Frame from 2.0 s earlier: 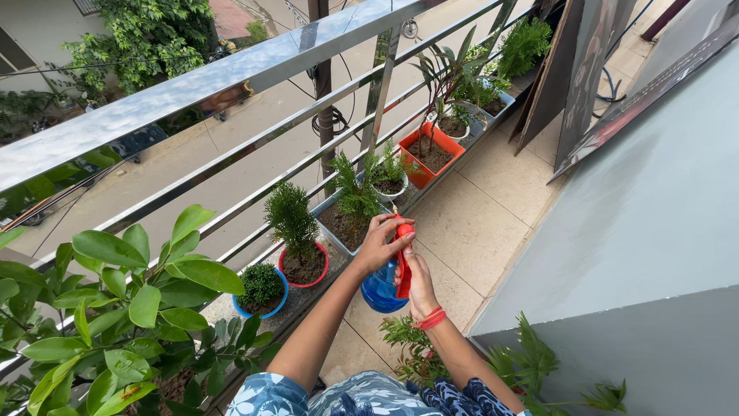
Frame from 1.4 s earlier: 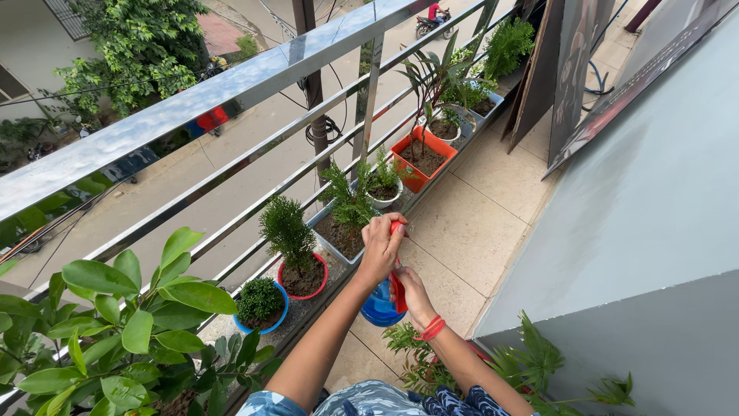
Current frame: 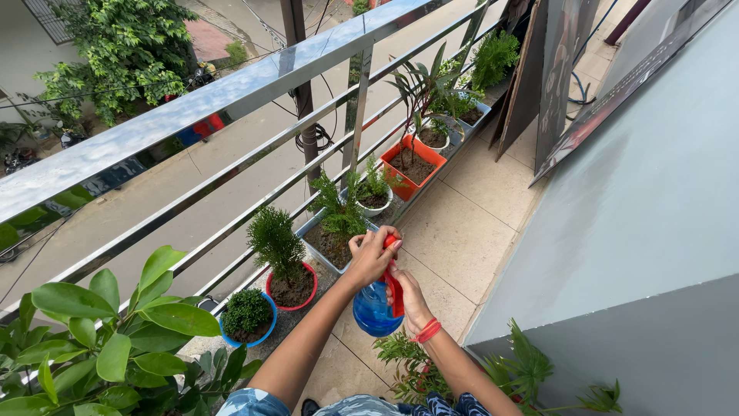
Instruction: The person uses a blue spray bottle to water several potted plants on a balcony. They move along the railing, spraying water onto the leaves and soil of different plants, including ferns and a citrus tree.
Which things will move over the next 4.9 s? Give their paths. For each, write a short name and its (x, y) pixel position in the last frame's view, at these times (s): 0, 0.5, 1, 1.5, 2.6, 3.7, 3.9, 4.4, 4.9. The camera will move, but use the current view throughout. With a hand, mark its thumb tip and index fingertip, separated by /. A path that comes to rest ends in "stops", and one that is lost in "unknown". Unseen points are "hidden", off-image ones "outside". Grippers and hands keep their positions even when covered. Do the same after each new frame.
blue spray bottle with red pump top: (380, 297) (380, 293) (378, 281) (373, 285) (377, 299) (358, 323) (344, 333) (328, 347) (331, 357)
left hand: (402, 241)/(399, 233) (399, 236)/(390, 251) (405, 201)/(407, 226) (404, 187)/(400, 214) (343, 280)/(360, 300) (340, 303)/(361, 317) (324, 316)/(349, 321) (305, 328)/(326, 330) (299, 339)/(316, 343)
right hand: (395, 267)/(388, 280) (394, 260)/(387, 274) (399, 257)/(389, 268) (390, 261)/(384, 274) (395, 277)/(391, 288) (375, 303)/(370, 317) (356, 314)/(350, 323) (347, 323)/(340, 333) (355, 349)/(350, 359)

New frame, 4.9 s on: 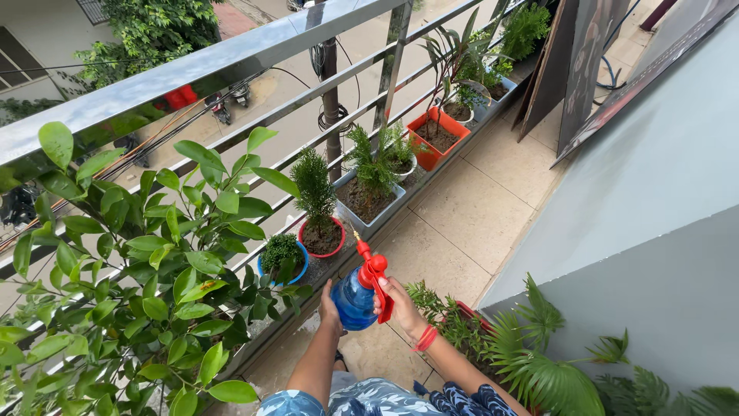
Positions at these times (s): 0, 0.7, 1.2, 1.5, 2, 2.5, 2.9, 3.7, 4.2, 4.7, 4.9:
blue spray bottle with red pump top: (359, 294) (364, 322) (343, 336) (342, 328) (343, 333) (343, 340) (340, 344) stops
left hand: (330, 282)/(343, 290) (333, 299)/(338, 304) (315, 313)/(330, 319) (316, 304)/(329, 308) (314, 308)/(327, 315) (314, 316)/(326, 326) (316, 321)/(331, 330) (315, 325)/(326, 332) (310, 326)/(322, 332) (311, 328)/(323, 337) (314, 329)/(325, 338)
right hand: (384, 278)/(379, 289) (393, 326)/(382, 328) (364, 328)/(359, 337) (365, 329)/(358, 336) (366, 328)/(361, 340) (368, 326)/(359, 337) (360, 325)/(355, 337) stops

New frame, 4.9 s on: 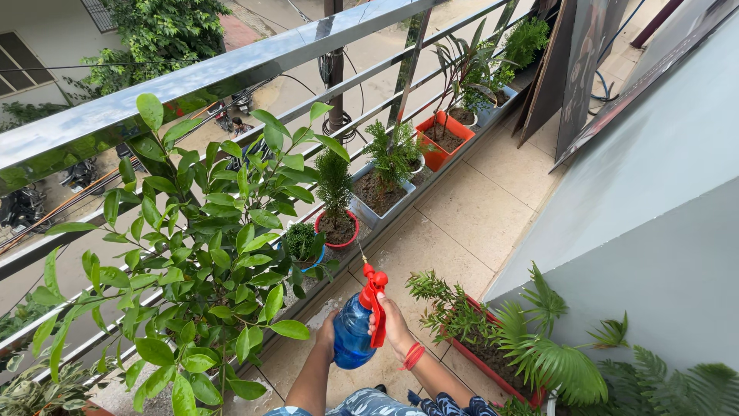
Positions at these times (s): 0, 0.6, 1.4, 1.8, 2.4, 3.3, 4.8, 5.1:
blue spray bottle with red pump top: (359, 321) (359, 310) (355, 301) (359, 295) (360, 297) (361, 289) (360, 312) (361, 319)
left hand: (337, 306)/(345, 317) (334, 294)/(336, 304) (328, 282)/(336, 284) (328, 276)/(334, 278) (333, 280)/(338, 284) (329, 271)/(337, 271) (337, 294)/(346, 302) (339, 301)/(347, 311)
right hand: (383, 294)/(375, 308) (389, 292)/(379, 302) (381, 294)/(374, 304) (388, 292)/(379, 300) (388, 293)/(379, 299) (389, 285)/(381, 290) (388, 293)/(378, 302) (390, 292)/(379, 308)

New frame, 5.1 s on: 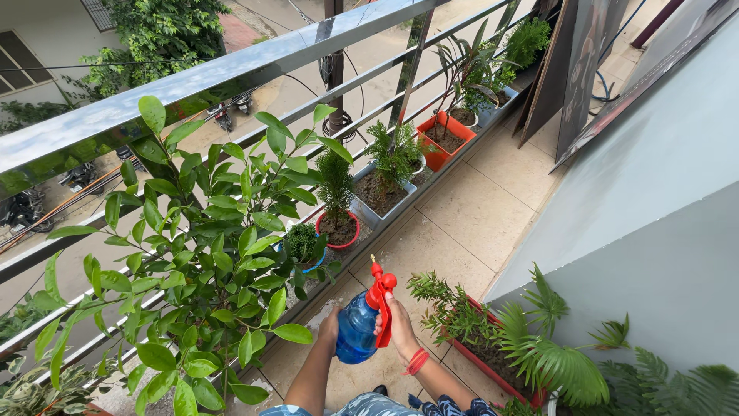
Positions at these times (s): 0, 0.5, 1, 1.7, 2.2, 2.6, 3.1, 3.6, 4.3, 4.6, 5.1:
blue spray bottle with red pump top: (363, 320) (362, 323) (362, 311) (363, 302) (364, 299) (367, 292) (367, 272) (370, 258) stops
left hand: (340, 302)/(348, 312) (340, 306)/(346, 316) (335, 294)/(341, 297) (337, 285)/(342, 291) (339, 282)/(347, 288) (341, 276)/(345, 282) (341, 257)/(345, 261) (344, 243)/(348, 251) stops
right hand: (391, 294)/(381, 309) (391, 299)/(381, 309) (391, 300)/(380, 310) (394, 292)/(381, 297) (395, 288)/(383, 295) (397, 279)/(387, 287) (396, 263)/(386, 269) (401, 247)/(390, 254) stops

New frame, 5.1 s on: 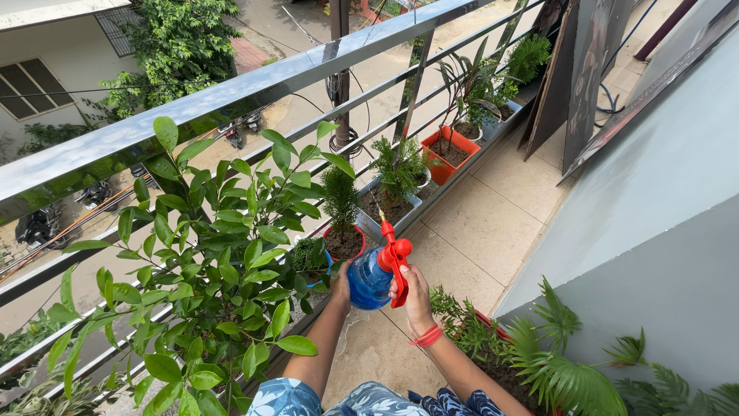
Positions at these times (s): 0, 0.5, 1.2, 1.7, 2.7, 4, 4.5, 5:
blue spray bottle with red pump top: (375, 274) (374, 277) (377, 288) (376, 322) (381, 328) stops
left hand: (348, 259)/(353, 266) (349, 262)/(351, 270) (353, 269)/(363, 275) (357, 307)/(369, 316) (363, 314)/(366, 326) stops
right hand: (405, 266)/(395, 272) (407, 268)/(394, 273) (407, 275)/(400, 284) (400, 300)/(394, 310) (404, 305)/(398, 316) stops

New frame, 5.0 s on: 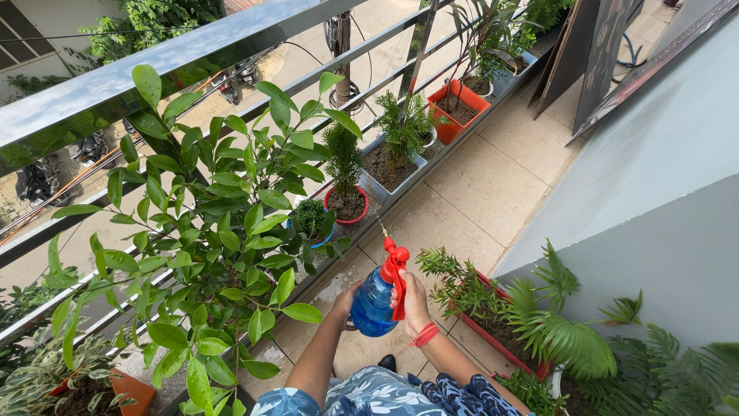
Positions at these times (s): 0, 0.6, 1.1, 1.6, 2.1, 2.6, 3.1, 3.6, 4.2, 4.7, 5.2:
blue spray bottle with red pump top: (379, 295) (380, 295) (375, 302) (375, 301) (379, 299) (382, 294) (383, 283) (388, 283) (385, 284) (379, 279) (384, 282)
left hand: (360, 281)/(362, 292) (361, 282)/(364, 294) (356, 296)/(374, 309) (357, 296)/(373, 308) (359, 290)/(381, 301) (361, 285)/(383, 296) (366, 273)/(394, 273) (364, 277)/(383, 287) (358, 276)/(379, 291) (353, 268)/(369, 282) (358, 271)/(376, 287)
right hand: (404, 271)/(395, 282) (403, 271)/(398, 283) (388, 273)/(386, 288) (388, 270)/(385, 284) (391, 267)/(389, 280) (396, 260)/(392, 275) (391, 250)/(390, 264) (402, 249)/(399, 263) (393, 251)/(389, 264) (394, 246)/(391, 260) (398, 250)/(396, 264)

